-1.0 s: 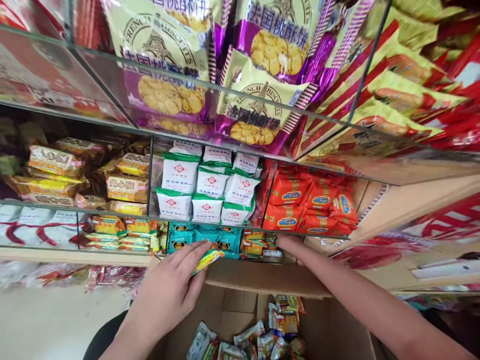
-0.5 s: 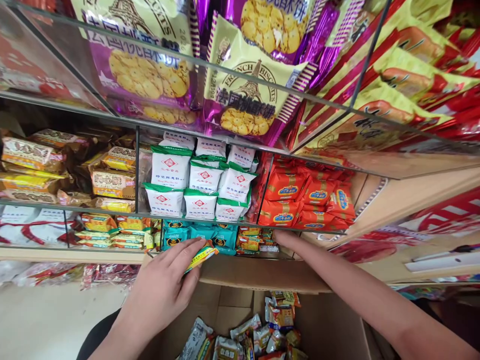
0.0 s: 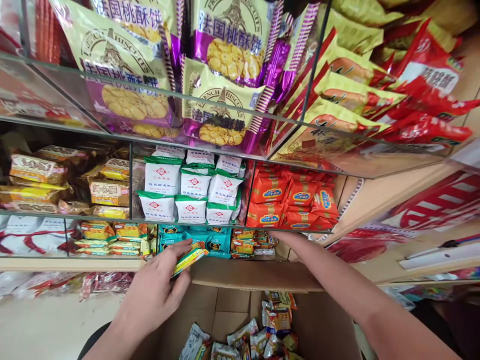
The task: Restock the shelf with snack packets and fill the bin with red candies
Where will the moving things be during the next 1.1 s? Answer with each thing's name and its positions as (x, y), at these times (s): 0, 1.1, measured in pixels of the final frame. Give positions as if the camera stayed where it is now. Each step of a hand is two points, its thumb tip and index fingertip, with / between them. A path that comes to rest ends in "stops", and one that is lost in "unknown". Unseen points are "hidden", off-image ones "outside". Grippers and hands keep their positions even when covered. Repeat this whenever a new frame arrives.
yellow-green snack packet: (189, 260) outside
left hand: (186, 268)/(192, 247) (282, 351)/(277, 343)
right hand: (266, 228)/(267, 219) outside/(281, 353)

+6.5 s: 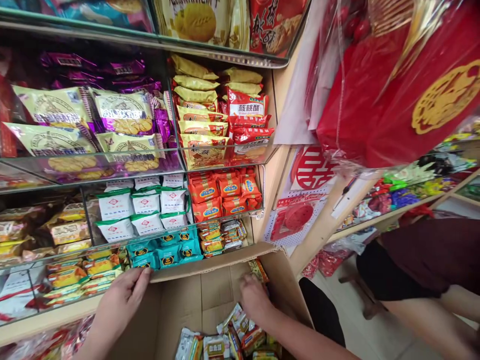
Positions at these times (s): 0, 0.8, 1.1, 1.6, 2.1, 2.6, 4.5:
orange and blue snack packets: hidden (228, 313) (220, 316) (203, 340) (168, 348) outside outside
white and gold snack packet: hidden hidden hidden hidden hidden outside (232, 323)
left hand: (152, 275)/(146, 289) (216, 323)/(214, 303) (226, 326)/(218, 310) (207, 342)/(201, 333) (168, 357)/(163, 343) (159, 356)/(160, 344) (220, 314)/(223, 313)
right hand: (245, 300)/(238, 292) (236, 306)/(232, 292) (224, 332)/(221, 310) (248, 343)/(239, 325) outside/(201, 343) outside/(194, 348) (237, 307)/(230, 311)

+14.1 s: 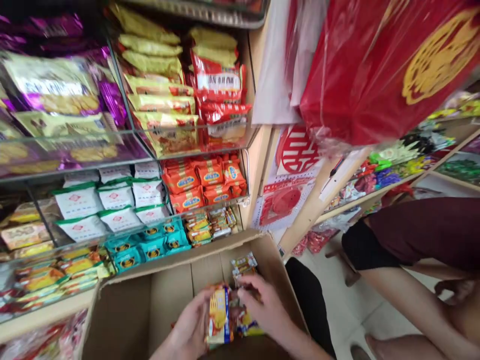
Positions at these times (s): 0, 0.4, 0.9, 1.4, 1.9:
orange and blue snack packets: (218, 315) (233, 303) (229, 324) (244, 320) (243, 329)
left hand: (215, 293)/(229, 298) (233, 314)/(232, 302) (222, 349)/(223, 321) unknown
right hand: (238, 297)/(234, 290) (237, 305)/(235, 286) (243, 328)/(240, 319) (261, 320)/(251, 303) (236, 304)/(233, 293)

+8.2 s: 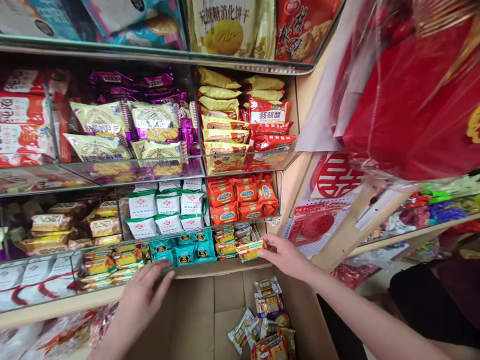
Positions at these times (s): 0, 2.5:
left hand: (176, 278)/(176, 269) (171, 272)/(168, 283)
right hand: (260, 253)/(258, 250) (274, 347)/(266, 333)

